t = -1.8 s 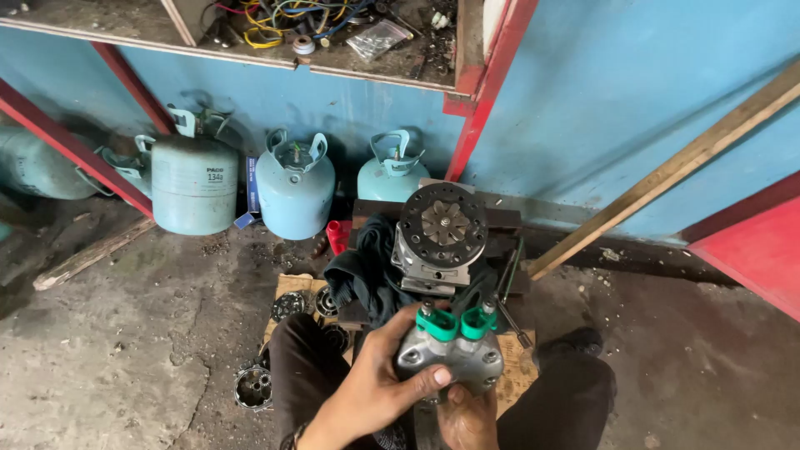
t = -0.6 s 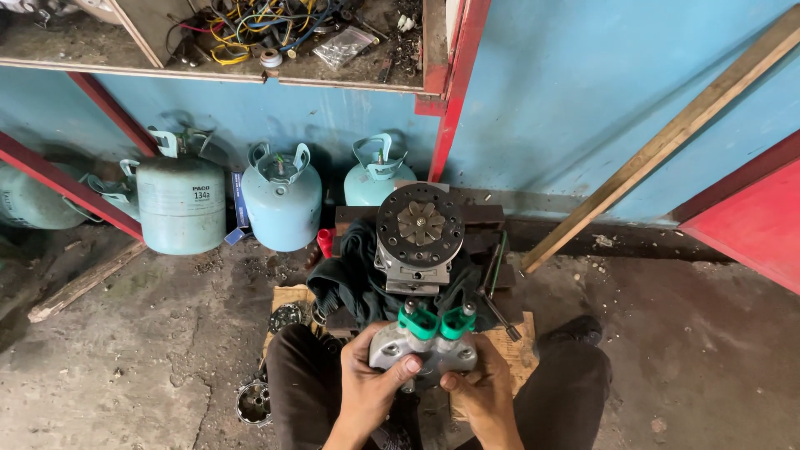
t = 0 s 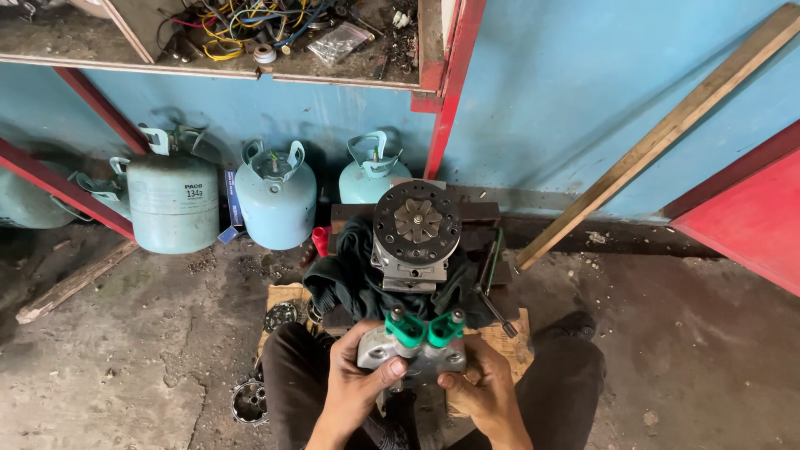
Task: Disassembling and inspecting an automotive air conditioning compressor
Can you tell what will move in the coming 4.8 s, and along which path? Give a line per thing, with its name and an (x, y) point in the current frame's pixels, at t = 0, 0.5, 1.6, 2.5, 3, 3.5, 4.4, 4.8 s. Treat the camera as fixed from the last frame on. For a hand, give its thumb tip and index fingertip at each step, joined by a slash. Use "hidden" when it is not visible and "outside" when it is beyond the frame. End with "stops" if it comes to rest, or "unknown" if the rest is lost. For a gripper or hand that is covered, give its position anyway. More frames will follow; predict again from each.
silver compressor head cover with green port caps: (411, 352) (425, 353) (429, 344) (380, 351) (365, 326) (385, 342) (397, 342) (401, 342)
left hand: (405, 364)/(398, 341) (406, 360)/(406, 292) (431, 373)/(431, 296) (384, 368)/(373, 341) (367, 341)/(357, 317) (392, 356)/(385, 327) (396, 350)/(397, 318) (396, 349)/(399, 321)
right hand: (439, 380)/(446, 352) (446, 378)/(454, 350) (458, 366)/(458, 332) (501, 342)/(500, 317) (498, 339)/(498, 317) (441, 361)/(430, 310) (434, 363)/(435, 331) (437, 363)/(440, 330)

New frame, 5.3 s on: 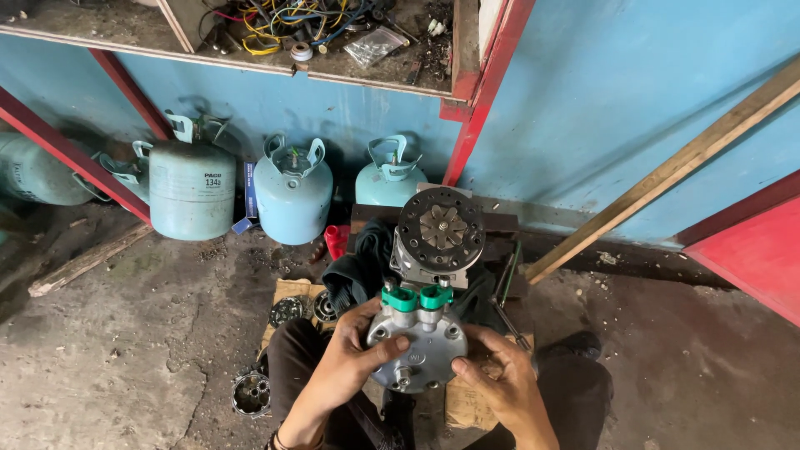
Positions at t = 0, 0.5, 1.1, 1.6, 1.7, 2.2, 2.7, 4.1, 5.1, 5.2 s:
silver compressor head cover with green port caps: (416, 347) (421, 348) (426, 348) (406, 348) (400, 350) (424, 331) (502, 245) (453, 229) stops
left hand: (404, 347)/(406, 311) (409, 360)/(417, 315) (383, 373)/(410, 308) (385, 350)/(396, 306) (377, 349)/(390, 310) (398, 317)/(410, 286) (375, 269)/(382, 243) (401, 238)/(412, 205) (432, 280)/(419, 198) (433, 282)/(420, 197)
right hand: (456, 367)/(456, 335) (461, 363)/(459, 330) (470, 362)/(463, 328) (454, 369)/(449, 328) (456, 373)/(444, 331) (467, 343)/(460, 309) (546, 266)/(535, 253) (493, 234)/(490, 228) (486, 230)/(489, 223) (486, 229)/(489, 224)

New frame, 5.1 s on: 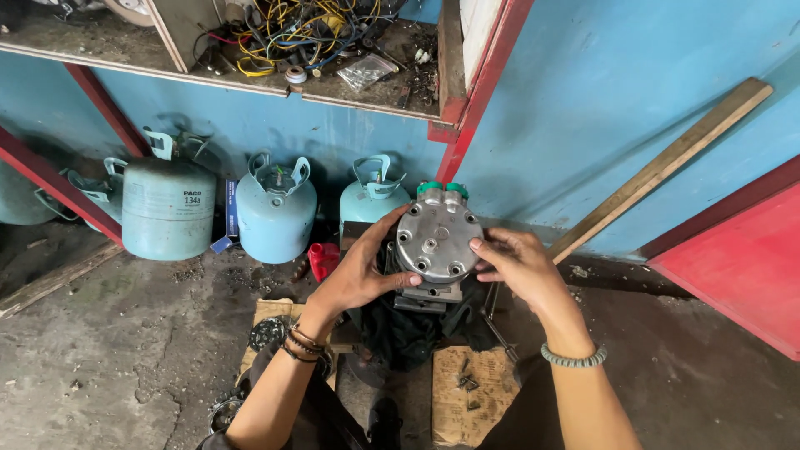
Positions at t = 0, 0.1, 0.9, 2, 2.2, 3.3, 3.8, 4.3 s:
left hand: (425, 287)/(411, 209) (426, 288)/(412, 209) (426, 287)/(414, 210) (423, 267)/(416, 209) (421, 263)/(415, 208) (419, 264)/(412, 207) (417, 267)/(411, 210) (416, 258)/(412, 205)

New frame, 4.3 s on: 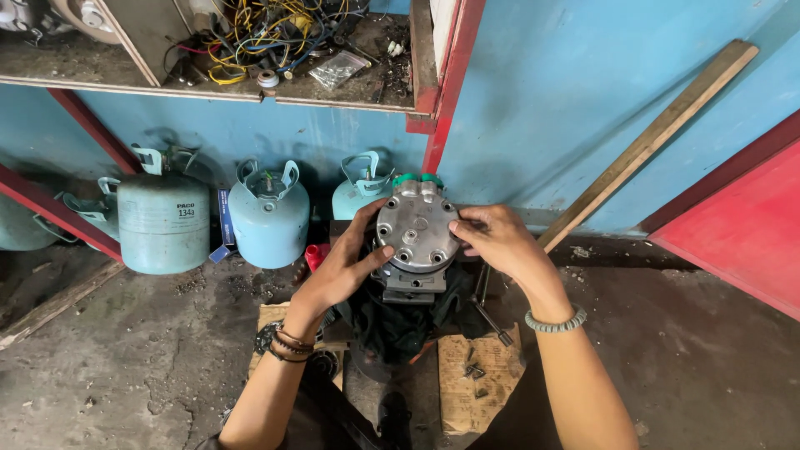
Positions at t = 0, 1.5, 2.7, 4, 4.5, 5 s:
silver compressor head cover with green port caps: (419, 229) (412, 220) (428, 230) (436, 212) (427, 216) (420, 222)
left hand: (397, 253)/(391, 200) (405, 285)/(384, 200) (400, 180)/(410, 165) (397, 192)/(401, 205) (397, 196)/(400, 211) (386, 209)/(390, 217)
right hand: (451, 225)/(456, 219) (388, 261)/(428, 180) (434, 295)/(424, 168) (463, 174)/(459, 181) (449, 174)/(444, 196) (447, 185)/(446, 205)

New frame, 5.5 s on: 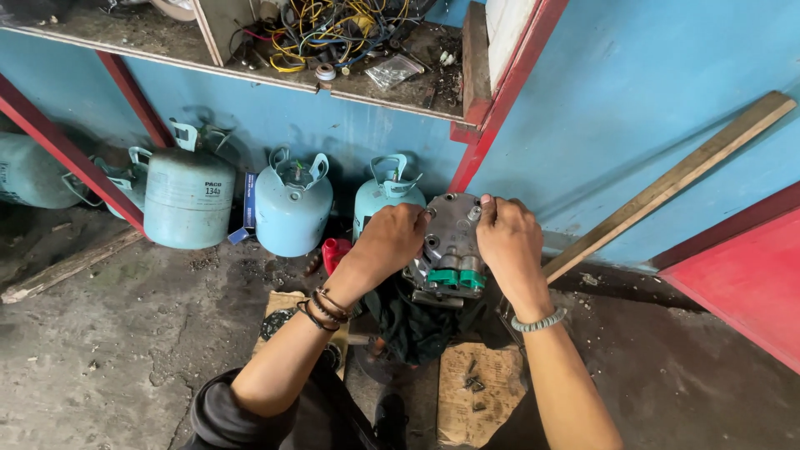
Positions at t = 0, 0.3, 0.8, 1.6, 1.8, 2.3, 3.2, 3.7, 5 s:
left hand: (425, 216)/(422, 232) (421, 216)/(413, 237) (424, 222)/(416, 241) (426, 220)/(419, 233) (427, 222)/(423, 227) (410, 284)/(421, 212) (448, 313)/(420, 215) stops
right hand: (488, 196)/(483, 219) (486, 198)/(483, 228) (462, 220)/(468, 188) (430, 271)/(461, 196) (430, 258)/(465, 196) (418, 256)/(463, 197) (410, 259)/(461, 201) (404, 259)/(467, 205) (421, 278)/(460, 206)

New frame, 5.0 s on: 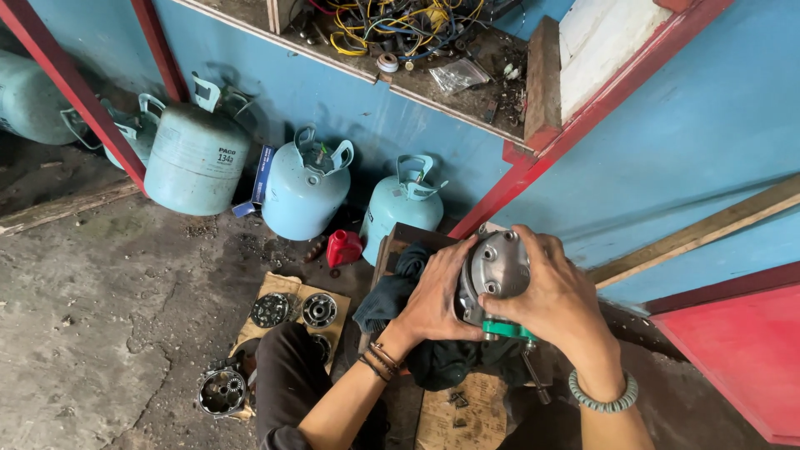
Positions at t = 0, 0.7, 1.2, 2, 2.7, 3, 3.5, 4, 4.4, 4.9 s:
silver compressor head cover with green port caps: (506, 271) (506, 269) (501, 264) (505, 267) (505, 267) (510, 269) (508, 266) (501, 274) (500, 272) (534, 268)
right hand: (473, 302)/(518, 232) (474, 293)/(522, 229) (466, 286)/(518, 228) (475, 297)/(513, 227) (475, 288)/(517, 227) (500, 268)/(527, 228) (489, 327)/(520, 218) (475, 321)/(515, 228) (465, 294)/(518, 227) (512, 279)/(519, 225)

